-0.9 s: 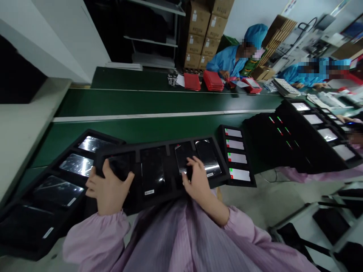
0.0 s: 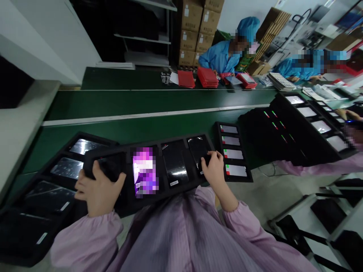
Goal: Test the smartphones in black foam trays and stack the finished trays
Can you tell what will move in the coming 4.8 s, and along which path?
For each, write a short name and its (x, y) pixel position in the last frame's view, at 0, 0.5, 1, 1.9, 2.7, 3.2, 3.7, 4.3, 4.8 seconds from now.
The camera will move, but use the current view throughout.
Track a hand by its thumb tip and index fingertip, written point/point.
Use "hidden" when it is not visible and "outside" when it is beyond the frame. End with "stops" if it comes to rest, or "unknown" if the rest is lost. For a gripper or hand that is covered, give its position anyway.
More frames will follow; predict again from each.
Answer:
black foam tray with four phones: (158, 168) (159, 167) (159, 168) (160, 168) (161, 168) (163, 166) stops
left hand: (121, 168)/(90, 159) (121, 168)/(91, 160) (121, 169)/(91, 159) (92, 197)/(76, 182) (95, 181)/(77, 173) (100, 190)/(79, 181) (92, 192)/(82, 185) (104, 201)/(83, 187) (105, 195)/(82, 184)
right hand: (203, 156)/(205, 154) (200, 155)/(205, 154) (207, 158)/(210, 158) (209, 169)/(207, 173) (170, 174)/(166, 171) (167, 171)/(162, 170) (149, 201)/(152, 203) (151, 188)/(149, 189) (149, 199)/(149, 200)

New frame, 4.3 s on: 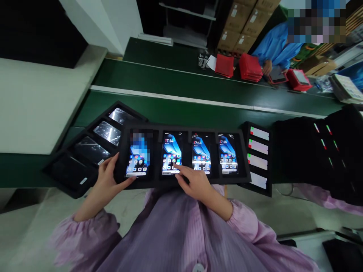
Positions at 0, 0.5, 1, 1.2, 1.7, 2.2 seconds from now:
left hand: (135, 172)/(118, 153) (137, 167)/(118, 151) (129, 162)/(120, 151) (129, 155)/(120, 147) (134, 153)/(120, 144) (133, 149)/(120, 141)
right hand: (175, 174)/(173, 174) (172, 183)/(171, 183) (172, 172)/(168, 169) (166, 169)/(164, 166) (169, 164)/(166, 159) (204, 175)/(197, 174)

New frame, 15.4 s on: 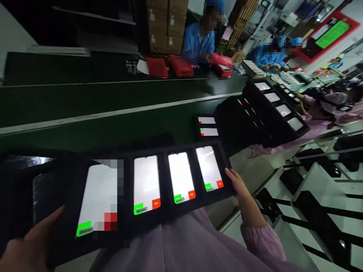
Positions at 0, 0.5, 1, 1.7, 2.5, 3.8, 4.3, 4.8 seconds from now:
black foam tray with four phones: (162, 184) (223, 138) (217, 142) (213, 140) stops
black foam tray with four phones: (43, 198) (43, 198) (126, 171) (116, 172) (116, 173) (123, 176) (122, 175) (120, 176)
right hand: (221, 167)/(221, 170) (238, 160)/(231, 160) (213, 156)/(213, 162) (102, 193)/(107, 184) (138, 172)/(140, 168) (134, 186)/(134, 185) (113, 208)/(114, 204) (157, 166)/(153, 160)

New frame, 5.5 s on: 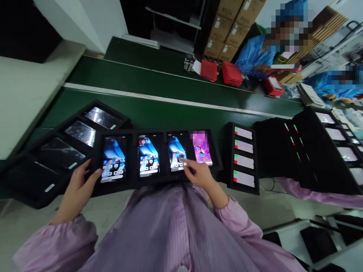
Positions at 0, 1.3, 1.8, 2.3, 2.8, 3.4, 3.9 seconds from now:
left hand: (99, 167)/(93, 157) (114, 169)/(95, 155) (99, 160)/(94, 153) (94, 155)/(92, 154) (94, 155)/(91, 153) (96, 155)/(92, 153) (97, 156)/(93, 153)
right hand: (183, 165)/(179, 164) (151, 169)/(151, 172) (139, 167)/(139, 167) (182, 174)/(184, 181) (182, 165)/(177, 165) (188, 160)/(183, 156) (207, 161)/(201, 160)

